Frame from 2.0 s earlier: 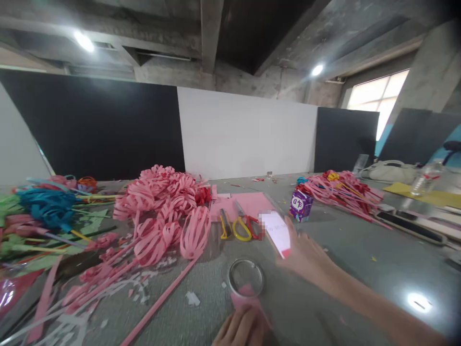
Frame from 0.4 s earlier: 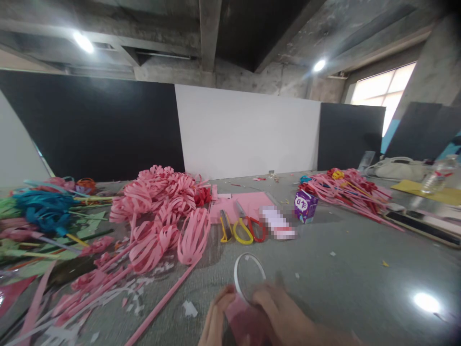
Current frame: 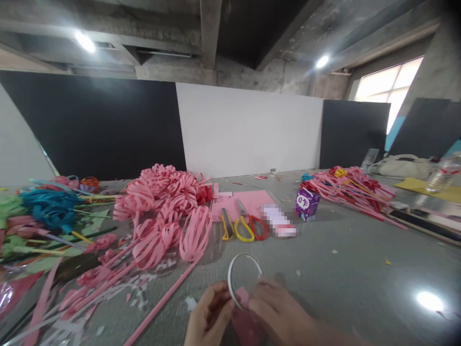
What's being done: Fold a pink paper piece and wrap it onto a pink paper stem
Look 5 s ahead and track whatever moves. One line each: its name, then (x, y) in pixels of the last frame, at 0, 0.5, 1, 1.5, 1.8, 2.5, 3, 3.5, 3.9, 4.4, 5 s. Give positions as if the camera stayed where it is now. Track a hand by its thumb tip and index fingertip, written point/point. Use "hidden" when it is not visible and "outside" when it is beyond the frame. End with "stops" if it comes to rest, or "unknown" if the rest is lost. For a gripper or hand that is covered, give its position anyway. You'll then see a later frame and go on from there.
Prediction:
thin tape roll: (246, 282) (263, 265) (250, 275) (251, 278) (253, 278) (252, 279) (257, 280) (271, 264) (276, 269) (279, 274) (280, 284)
small pink paper piece: (244, 313) (246, 314) (245, 311) (244, 314) (246, 314) (245, 313) (245, 309) (243, 299) (250, 313) (245, 307) (247, 310)
left hand: (234, 301)/(235, 290) (231, 320)/(239, 312) (226, 307)/(235, 280) (228, 311)/(241, 281) (232, 314)/(244, 289) (228, 310)/(235, 317) (229, 326)/(240, 340) outside/(250, 323) (256, 340)/(252, 324) (240, 331)/(250, 322) (229, 319)/(245, 295)
right hand: (255, 313)/(246, 311) (266, 285)/(260, 286) (260, 302)/(250, 301) (257, 307)/(250, 304) (256, 305)/(249, 302) (255, 310)/(247, 305) (257, 308)/(245, 303) (265, 274)/(260, 274) (267, 275)/(262, 278) (266, 281)/(255, 285) (256, 297)/(259, 313)

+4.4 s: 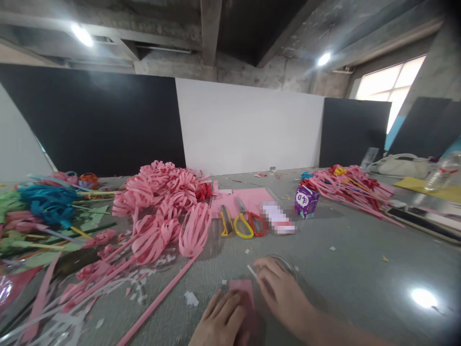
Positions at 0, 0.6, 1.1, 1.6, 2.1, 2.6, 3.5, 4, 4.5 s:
thin tape roll: (277, 269) (279, 279) (277, 288) stops
left hand: (239, 325)/(249, 316) (228, 313)/(244, 290) (228, 312)/(244, 286) (227, 312)/(244, 287) (228, 312)/(244, 287) (229, 311)/(247, 287) (230, 319)/(248, 288) (223, 329)/(243, 289) (224, 328)/(244, 289)
right hand: (265, 276)/(254, 280) (255, 292)/(257, 307) (248, 311)/(242, 319) (246, 317)/(237, 314) (246, 317)/(239, 316) (245, 319)/(236, 316) (247, 318)/(237, 314) (246, 320)/(243, 316) (244, 326)/(242, 307)

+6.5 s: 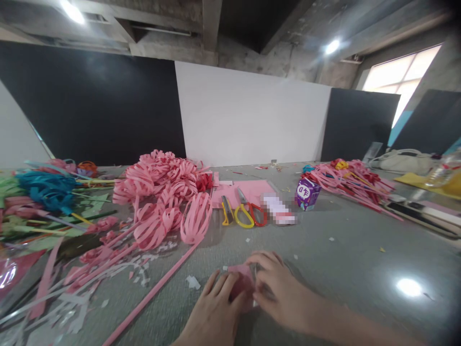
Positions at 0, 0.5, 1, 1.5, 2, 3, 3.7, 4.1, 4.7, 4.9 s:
thin tape roll: (275, 270) (275, 270) (275, 270) (275, 270) (270, 268) (267, 274) (267, 275) (266, 278) (267, 282) (263, 285)
small pink paper piece: (246, 283) (246, 282) (245, 282) (246, 281) (238, 267) (235, 273) (234, 277) (234, 280) (235, 273) (219, 264)
left hand: (225, 313)/(250, 296) (227, 311)/(250, 295) (235, 308)/(249, 296) (230, 309)/(250, 293) (233, 278)/(231, 264) (238, 289)/(239, 277) (239, 296)/(241, 285) (240, 305)/(243, 295) (248, 301)/(248, 288) (234, 281)/(231, 283)
right hand: (260, 292)/(258, 299) (262, 290)/(248, 287) (261, 289)/(246, 284) (263, 290)/(249, 287) (258, 281)/(255, 286) (260, 294)/(244, 275) (254, 296)/(249, 298) (256, 301)/(255, 309) (256, 300)/(258, 312) (266, 308)/(262, 320)

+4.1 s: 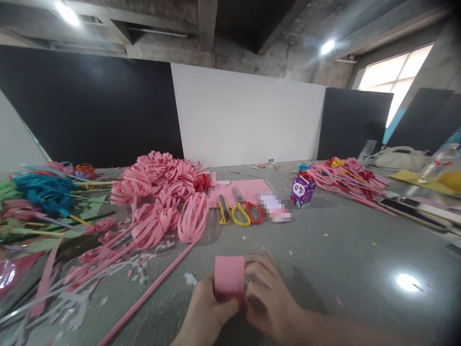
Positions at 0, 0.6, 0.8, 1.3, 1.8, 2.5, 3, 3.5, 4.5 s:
thin tape roll: (259, 272) (259, 275) (255, 278) (259, 249) (263, 248) (264, 244) (266, 248) (278, 248) (298, 250)
small pink paper piece: (230, 276) (230, 268) (215, 260) (213, 259) (214, 260) (216, 261) (216, 262) (217, 262) (231, 241)
left hand: (235, 300)/(238, 289) (243, 295)/(242, 282) (229, 276)/(226, 279) (227, 272)/(224, 275) (227, 276)/(224, 279) (230, 276)/(225, 281) (231, 278)/(226, 284) (232, 275)/(227, 277) (241, 255)/(240, 249)
right hand: (250, 295)/(249, 302) (250, 293)/(251, 304) (258, 300)/(254, 311) (261, 265)/(245, 256) (256, 256)/(246, 237) (263, 250)/(255, 234) (258, 247)/(259, 259) (275, 254)/(276, 262) (242, 246)/(243, 251)

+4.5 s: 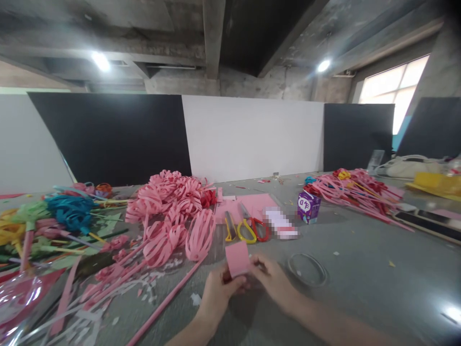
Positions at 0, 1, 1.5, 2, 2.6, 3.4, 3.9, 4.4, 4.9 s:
small pink paper piece: (238, 259) (243, 252) (240, 252) (253, 276) (251, 292) (249, 289) (246, 287) (246, 297) (250, 305)
left hand: (248, 275)/(247, 268) (232, 259)/(236, 271) (238, 264)/(239, 265) (243, 269)/(243, 272) (242, 270)/(243, 281) (244, 269)/(242, 279) (237, 267)/(238, 271) (238, 273)/(246, 271) (245, 275)/(248, 280)
right hand: (249, 265)/(250, 270) (246, 267)/(244, 277) (246, 272)/(243, 278) (251, 269)/(247, 266) (250, 267)/(253, 277) (251, 264)/(250, 273) (251, 269)/(249, 274) (247, 276)/(245, 280) (247, 281)/(244, 284)

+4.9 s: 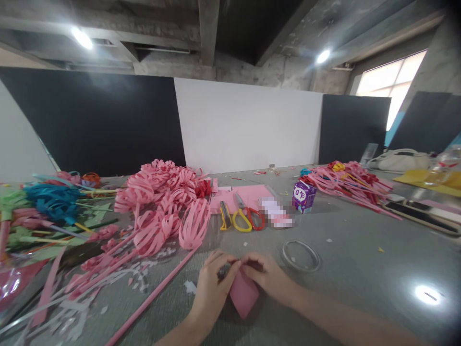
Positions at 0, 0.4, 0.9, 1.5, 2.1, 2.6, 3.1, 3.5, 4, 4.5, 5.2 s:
small pink paper piece: (243, 291) (244, 291) (244, 292) (242, 297) (242, 289) (243, 291) (243, 292) (243, 292) (243, 292) (242, 289) (249, 250)
white tape backing strip: hidden hidden hidden hidden hidden hidden hidden hidden hidden (232, 261) (238, 296)
left hand: (238, 262)/(242, 267) (236, 259)/(241, 269) (235, 259)/(233, 276) (237, 263)/(238, 279) (234, 263)/(241, 260) (238, 262)/(244, 264) (236, 260)/(243, 264) (237, 260)/(243, 264) (238, 260)/(244, 262) (229, 257)/(231, 267) (241, 278)/(243, 285)
right hand: (241, 268)/(238, 271) (241, 266)/(238, 271) (243, 263)/(242, 266) (248, 271)/(246, 276) (242, 266)/(240, 270) (241, 265)/(238, 269) (241, 268)/(238, 273) (240, 268)/(238, 273) (241, 267)/(238, 272) (240, 266)/(238, 270) (256, 245)/(260, 236)

